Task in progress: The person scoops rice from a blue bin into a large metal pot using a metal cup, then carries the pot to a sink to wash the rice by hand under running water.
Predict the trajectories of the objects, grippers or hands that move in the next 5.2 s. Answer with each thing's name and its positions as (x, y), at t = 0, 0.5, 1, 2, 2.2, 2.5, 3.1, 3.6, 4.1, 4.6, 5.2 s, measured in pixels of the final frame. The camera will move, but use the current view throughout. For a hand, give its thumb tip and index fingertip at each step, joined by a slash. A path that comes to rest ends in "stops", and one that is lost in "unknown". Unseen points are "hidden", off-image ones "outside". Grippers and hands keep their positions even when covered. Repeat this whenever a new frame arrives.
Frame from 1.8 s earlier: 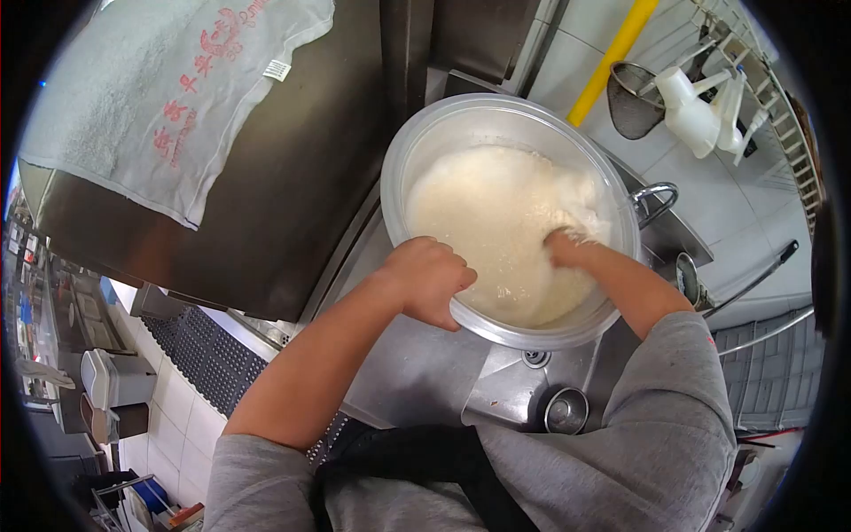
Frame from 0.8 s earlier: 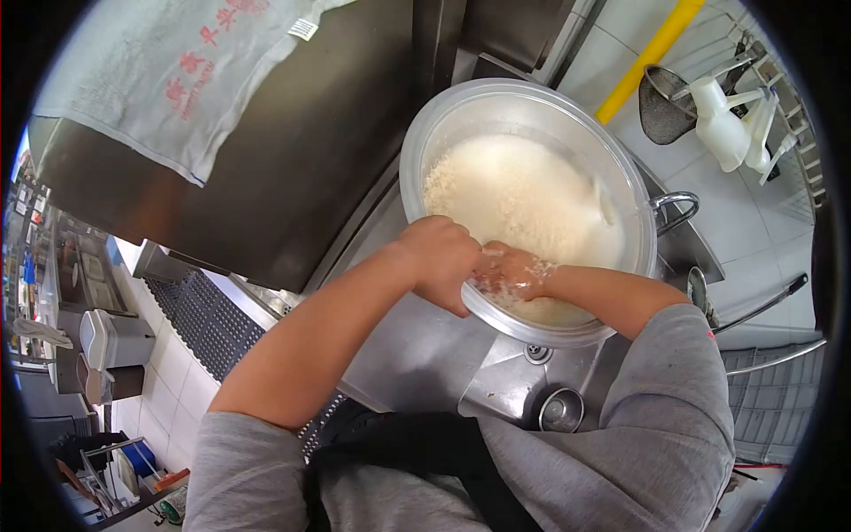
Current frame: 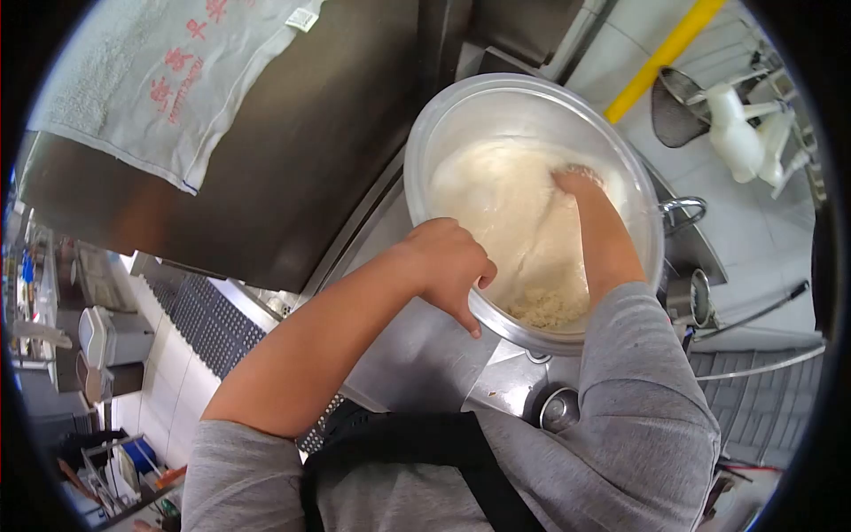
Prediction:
left hand: (469, 328)/(473, 282) (519, 227)/(500, 186) (499, 183)/(475, 157) (506, 181)/(500, 170) (467, 200)/(469, 175) (503, 227)/(484, 216) (512, 187)/(502, 171) (477, 219)/(473, 211) (500, 226)/(492, 225) (492, 176)/(476, 153) (524, 170)/(511, 175)
right hand: (553, 169)/(569, 166) (506, 291)/(522, 252) (537, 176)/(546, 168) (512, 163)/(512, 162) (536, 164)/(534, 157) (573, 215)/(577, 214) (470, 245)/(476, 249) (560, 185)/(564, 187) (515, 251)/(521, 265) (474, 203)/(479, 201) (546, 175)/(544, 181)

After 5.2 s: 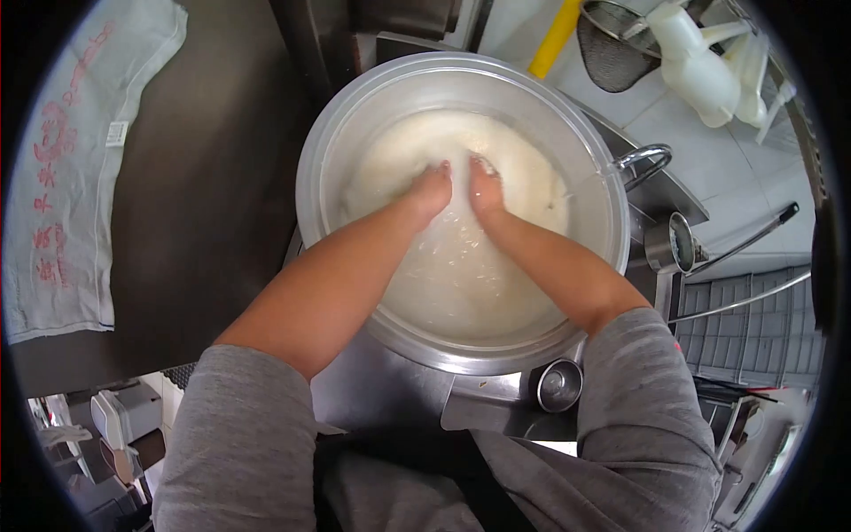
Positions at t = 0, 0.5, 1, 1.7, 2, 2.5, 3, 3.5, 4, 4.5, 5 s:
left hand: (445, 161)/(436, 168) (470, 144)/(482, 160) (448, 145)/(433, 145) (476, 141)/(484, 154) (491, 139)/(500, 155) (438, 180)/(419, 165) (476, 247)/(461, 257) (503, 161)/(509, 178) (437, 139)/(426, 139) (403, 193)/(389, 178) (491, 181)/(494, 194)
right hand: (474, 157)/(477, 162) (483, 141)/(452, 146) (460, 132)/(464, 132) (488, 153)/(464, 157) (494, 142)/(471, 143) (521, 176)/(519, 170) (491, 242)/(489, 259) (499, 170)/(476, 177) (429, 191)/(427, 177) (503, 147)/(508, 149) (498, 193)/(476, 199)

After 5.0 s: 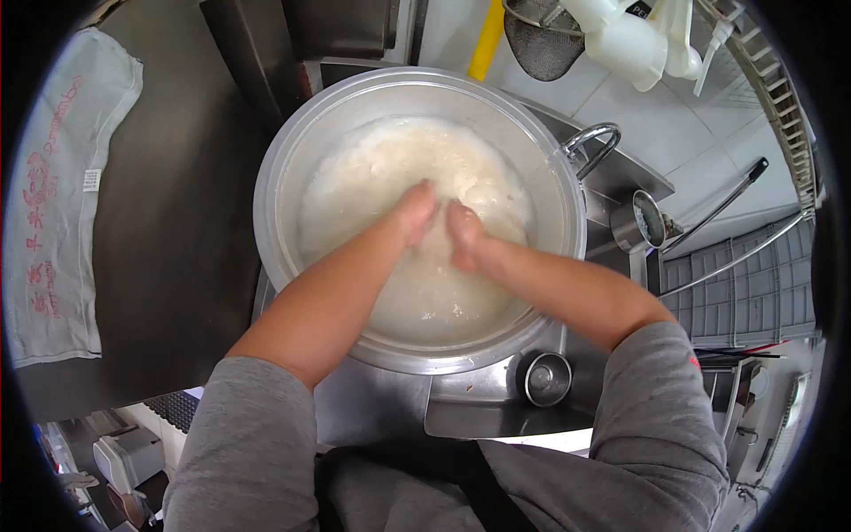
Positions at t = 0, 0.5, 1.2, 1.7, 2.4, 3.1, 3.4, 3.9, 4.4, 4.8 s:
left hand: (440, 186)/(446, 199) (432, 145)/(442, 157) (411, 204)/(402, 194) (425, 146)/(433, 154) (381, 200)/(363, 187) (421, 232)/(418, 247) (416, 173)/(428, 195) (371, 205)/(355, 198) (413, 224)/(410, 219) (410, 158)/(429, 175)
right hand: (448, 197)/(428, 207) (442, 142)/(426, 148) (452, 182)/(461, 172) (435, 150)/(416, 154) (474, 176)/(480, 175) (421, 246)/(405, 263) (417, 193)/(393, 203) (411, 179)/(414, 164) (446, 194)/(447, 191) (417, 168)/(397, 174)

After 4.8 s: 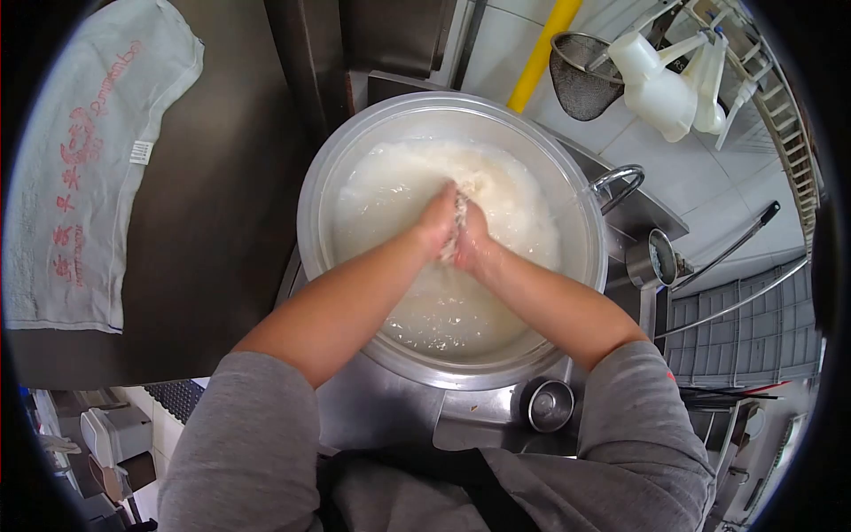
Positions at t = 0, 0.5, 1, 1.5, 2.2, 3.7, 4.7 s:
left hand: (451, 181)/(466, 199) (404, 218)/(393, 204) (402, 251)/(398, 247) (456, 215)/(449, 210) (439, 188)/(433, 191) (455, 171)/(465, 185) (397, 233)/(383, 226)
right hand: (455, 191)/(435, 194) (440, 184)/(435, 175) (503, 229)/(512, 227) (470, 211)/(440, 218) (442, 175)/(441, 169) (463, 184)/(445, 181) (509, 240)/(520, 245)

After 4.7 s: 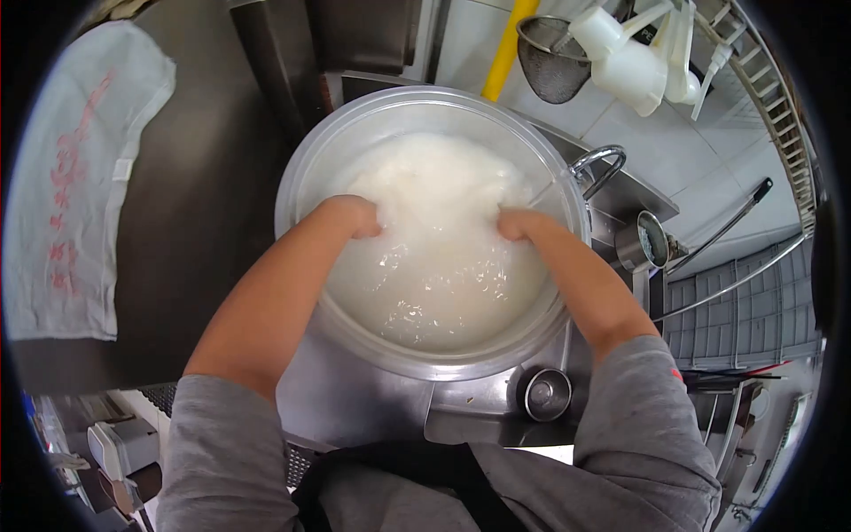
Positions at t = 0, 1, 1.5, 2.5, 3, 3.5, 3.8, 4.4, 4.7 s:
white rice: (431, 241) (433, 242) (425, 235) (434, 235) (447, 227) (446, 235) (433, 234) (447, 242) (434, 237)
left hand: (375, 229)/(362, 222) (342, 267)/(347, 265) (359, 255)/(365, 243) (361, 250)/(360, 237) (342, 197)/(336, 173) (353, 241)/(354, 234) (363, 262)/(365, 257) (365, 252)/(362, 236) (378, 232)/(368, 218)
right hand: (492, 229)/(503, 233) (459, 184)/(466, 178) (432, 290)/(427, 275) (414, 251)/(405, 240) (404, 209)/(405, 204) (518, 246)/(519, 242) (457, 320)/(460, 312) (469, 189)/(469, 185) (457, 216)/(456, 207)

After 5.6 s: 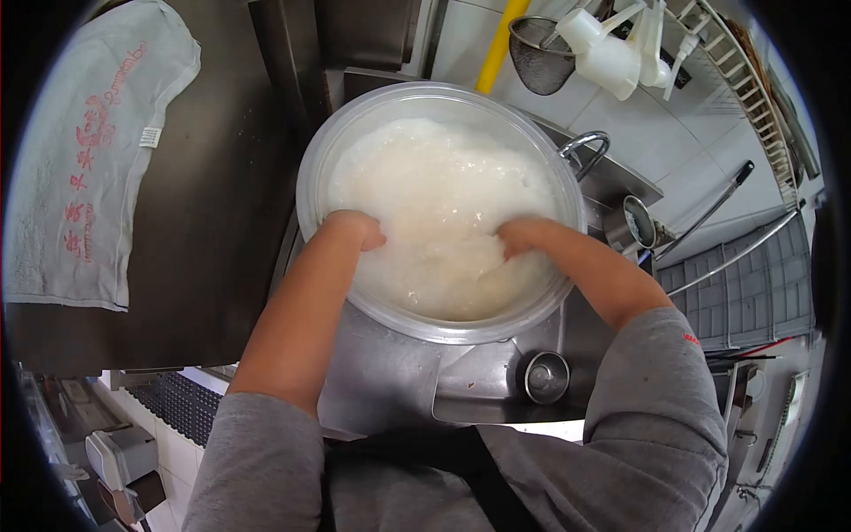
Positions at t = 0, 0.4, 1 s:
white rice: (437, 219) (428, 220) (455, 225)
left hand: (381, 239)/(370, 232) (378, 235)/(374, 231) (318, 203)/(296, 198)
right hand: (508, 258)/(500, 237) (490, 176)/(495, 182) (574, 228)/(567, 209)

